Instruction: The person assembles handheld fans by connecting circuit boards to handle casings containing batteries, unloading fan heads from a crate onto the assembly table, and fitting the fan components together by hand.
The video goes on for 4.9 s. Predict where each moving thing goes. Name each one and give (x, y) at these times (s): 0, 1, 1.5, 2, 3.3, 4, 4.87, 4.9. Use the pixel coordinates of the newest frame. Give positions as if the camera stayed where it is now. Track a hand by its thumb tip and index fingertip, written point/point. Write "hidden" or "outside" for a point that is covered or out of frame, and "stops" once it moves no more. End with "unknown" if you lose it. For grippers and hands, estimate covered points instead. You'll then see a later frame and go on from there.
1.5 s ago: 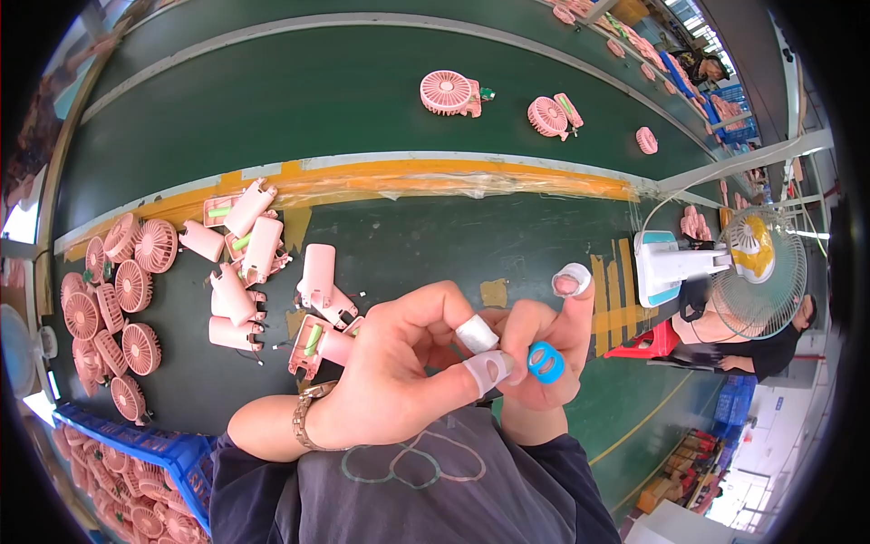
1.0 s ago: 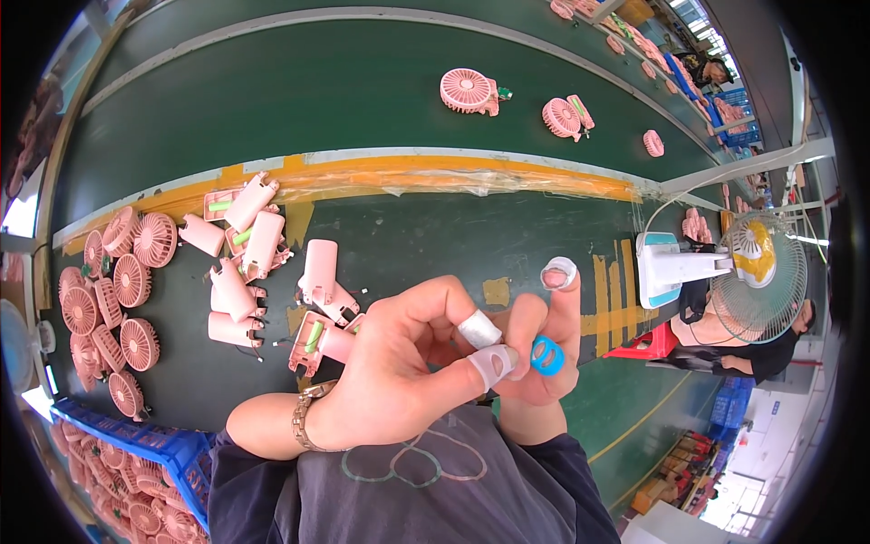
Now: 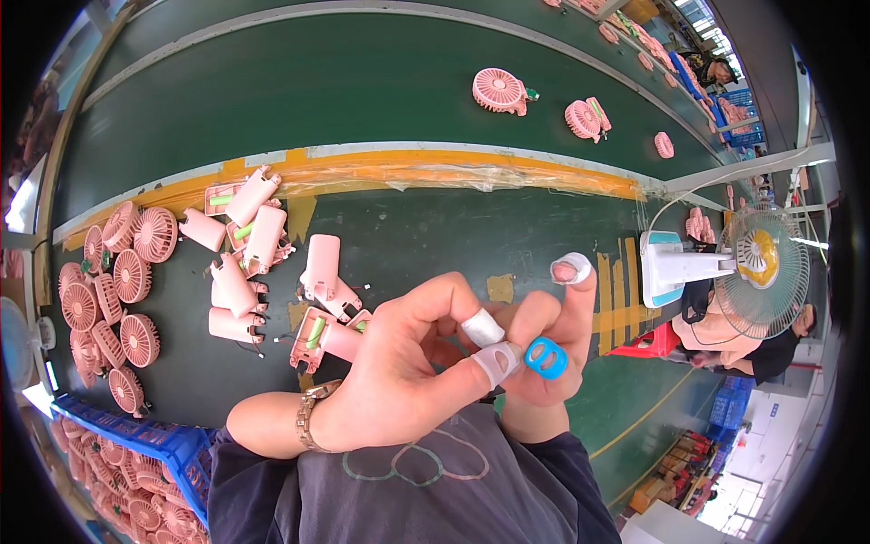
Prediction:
pink round fan head with circuit board: (155, 234) (155, 234) (155, 234) (161, 219) hidden hidden (406, 244) (407, 244)
pink handle casing with green battery: (341, 341) (341, 341) (341, 341) (350, 345) (496, 321) (494, 345) (506, 301) (506, 300)
pink handle casing with green battery: (359, 324) (359, 324) (359, 324) hidden (492, 332) (502, 311) (524, 291) (524, 290)
left hand: (496, 364)/(483, 343) (495, 366)/(486, 343) (298, 291)/(297, 265) (181, 224)/(150, 197) (424, 269)/(442, 246) (426, 256)/(440, 239) (449, 276)/(454, 260) (450, 276)/(454, 259)
right hand: (540, 354)/(564, 253) (531, 358)/(579, 258) (474, 267)/(488, 220) (344, 339)/(342, 288) (471, 308)/(483, 289) (471, 314)/(462, 303) (535, 296)/(532, 283) (537, 297)/(536, 284)

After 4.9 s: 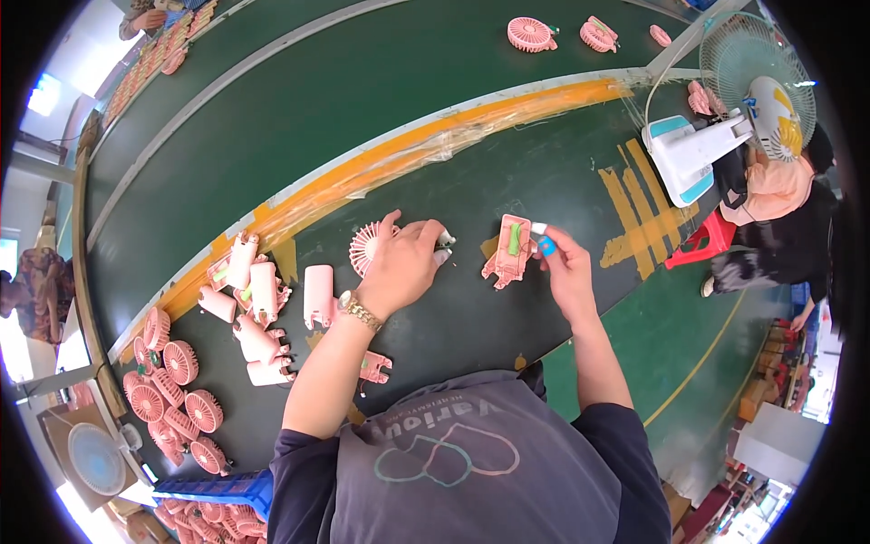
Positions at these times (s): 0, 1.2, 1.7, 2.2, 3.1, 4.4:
pink round fan head with circuit board: (372, 250) (363, 248) (362, 247) (356, 255) (358, 269) hidden
pink handle casing with green battery: (500, 262) (514, 255) (511, 289) (510, 312) (503, 291) (462, 285)
pink handle casing with green battery: (513, 246) (512, 277) (520, 266) (482, 301) (439, 242) (432, 231)
left hand: (442, 258)/(439, 241) (431, 255)/(434, 235) (436, 250)/(430, 230) (426, 253)/(423, 229) (434, 257)/(433, 239) (413, 338)/(414, 312)
right hand: (544, 244)/(537, 231) (530, 272)/(528, 251) (537, 296)/(529, 281) (515, 289)/(505, 283) (517, 276)/(507, 274) (457, 330)/(445, 318)

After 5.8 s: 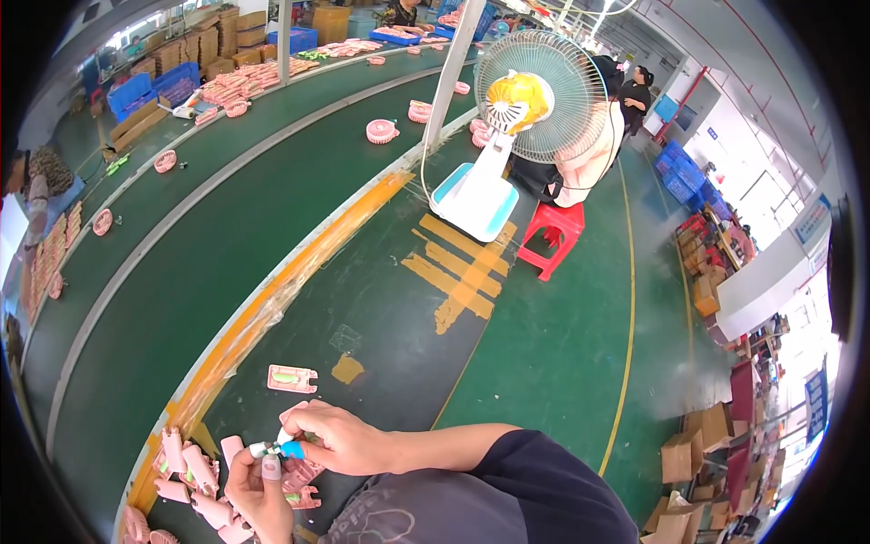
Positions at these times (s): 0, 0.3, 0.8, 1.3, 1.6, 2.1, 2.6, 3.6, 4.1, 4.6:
pink round fan head with circuit board: hidden (291, 430) (272, 474) (278, 484) (252, 450) (247, 456) (199, 414) (143, 347) stops
pink handle casing with green battery: (302, 424) (337, 399) (336, 410) (330, 425) (329, 414) (321, 429) (321, 437) (183, 299) stops
pink handle casing with green battery: (291, 378) (291, 378) (291, 378) (291, 378) (291, 378) (291, 378) (291, 378) (299, 393) (295, 427) (345, 372)
pink round fan head with circuit board: (134, 519) (134, 519) (134, 519) (134, 519) (134, 519) (134, 519) (134, 519) (134, 519) (179, 464) (260, 377)
left hand: (268, 458)/(260, 448) (293, 456)/(284, 440) (284, 464)/(274, 455) (276, 474)/(269, 467) (273, 480)/(264, 474) (269, 478)/(261, 471) (271, 472)/(261, 471) (194, 462)/(186, 455) (171, 479)/(153, 473) (280, 409)/(281, 380)
right hand: (298, 448)/(292, 437) (316, 433)/(304, 427) (309, 442)/(303, 436) (300, 453)/(298, 442) (298, 451)/(292, 448) (291, 458)/(291, 446) (288, 457)/(283, 448) (322, 379)/(314, 379) (291, 396)/(278, 390) (350, 368)/(338, 355)

